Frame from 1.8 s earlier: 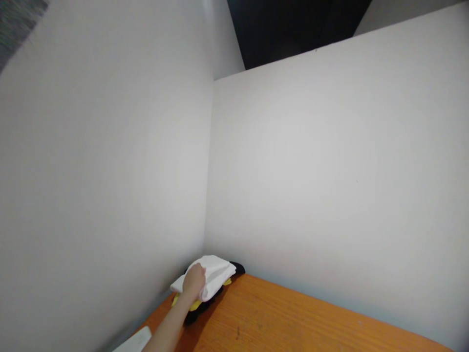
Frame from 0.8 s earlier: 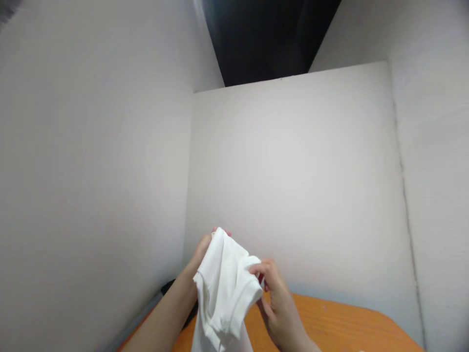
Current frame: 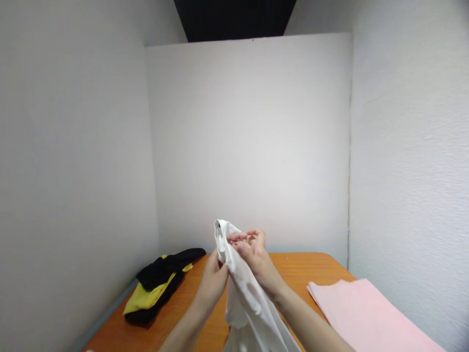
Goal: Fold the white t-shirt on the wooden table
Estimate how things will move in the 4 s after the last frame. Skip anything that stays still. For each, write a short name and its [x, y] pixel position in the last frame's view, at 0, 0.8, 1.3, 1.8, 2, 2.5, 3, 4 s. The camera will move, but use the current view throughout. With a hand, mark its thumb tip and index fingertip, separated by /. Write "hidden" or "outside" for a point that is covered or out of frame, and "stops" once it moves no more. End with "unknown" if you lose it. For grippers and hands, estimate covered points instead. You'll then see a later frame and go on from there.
white t-shirt: [248, 303] [253, 315] [213, 277] [181, 288] [214, 274] [250, 288] [249, 308] [249, 308]
left hand: [238, 258]/[237, 248] [207, 238]/[208, 241] [157, 208]/[153, 198] [149, 212]/[149, 200] [188, 214]/[186, 213] [237, 267]/[239, 262] [227, 285]/[220, 274] [241, 294]/[237, 280]
right hand: [238, 249]/[245, 239] [273, 244]/[270, 250] [272, 193]/[285, 184] [244, 220]/[266, 223] [261, 215]/[274, 220] [262, 263]/[263, 258] [266, 289]/[274, 276] [259, 292]/[265, 276]

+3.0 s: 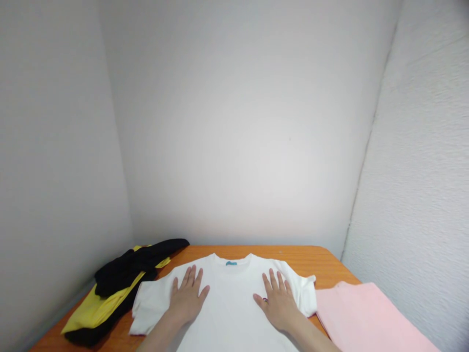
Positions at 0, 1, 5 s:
white t-shirt: [231, 311] [231, 311] outside
left hand: [207, 286]/[201, 271] [223, 302]/[220, 281] [191, 245]/[194, 249]
right hand: [254, 293]/[265, 274] [245, 299]/[254, 276] outside

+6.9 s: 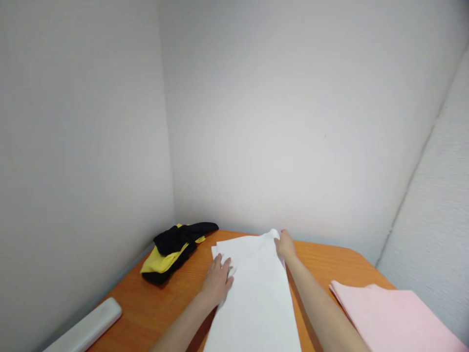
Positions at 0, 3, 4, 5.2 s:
white t-shirt: [253, 295] [264, 300] [261, 278] [258, 281]
right hand: [274, 238]/[277, 234] [232, 282]/[227, 273] [230, 288]/[222, 284] [233, 286]/[225, 284]

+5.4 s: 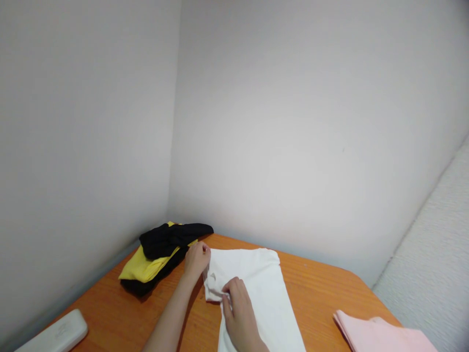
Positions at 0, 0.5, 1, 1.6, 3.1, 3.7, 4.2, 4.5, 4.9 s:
white t-shirt: [258, 301] [259, 302] [249, 296] [242, 291] [250, 293] [260, 288] [260, 288] [256, 284] [253, 305]
left hand: [205, 251]/[206, 254] [208, 263]/[205, 260] [206, 259]/[206, 260] [206, 255]/[207, 258] [213, 281]/[219, 283] [217, 277]/[222, 277] [237, 287]/[238, 269] [233, 288]/[237, 268] [233, 281]/[235, 266]
right hand: [229, 301]/[222, 299] [226, 309]/[219, 306] [247, 246]/[244, 246] [236, 249]/[240, 250] [247, 299]/[258, 277] [223, 314]/[217, 295] [278, 259]/[278, 257] [281, 260]/[277, 255] [253, 281]/[251, 271]

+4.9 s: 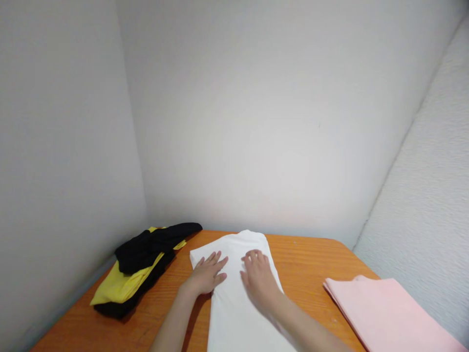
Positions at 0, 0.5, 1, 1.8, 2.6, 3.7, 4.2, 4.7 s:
left hand: [226, 275]/[227, 258] [224, 273]/[227, 256] [247, 285]/[253, 265] [287, 332]/[291, 305] outside outside/[241, 342] outside/[241, 348] [217, 334]/[216, 324]
right hand: [245, 270]/[243, 261] outside/[191, 342] [242, 317]/[235, 293] [254, 254]/[257, 241] [242, 277]/[245, 255] outside unknown

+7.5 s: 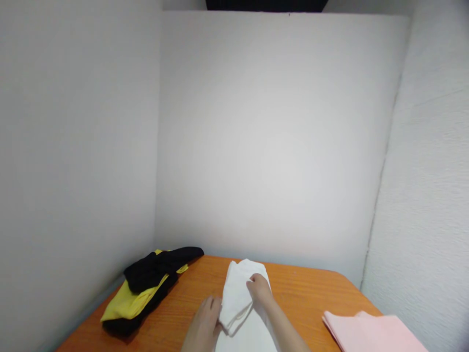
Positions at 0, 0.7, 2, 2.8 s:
white t-shirt: [245, 308] [237, 303] [247, 314] [247, 314]
left hand: [215, 327]/[223, 311] [207, 333]/[220, 316] [220, 335]/[229, 319] outside/[232, 322]
right hand: [252, 287]/[249, 286] [230, 265]/[231, 268] [226, 297]/[230, 279] [229, 295]/[230, 279]

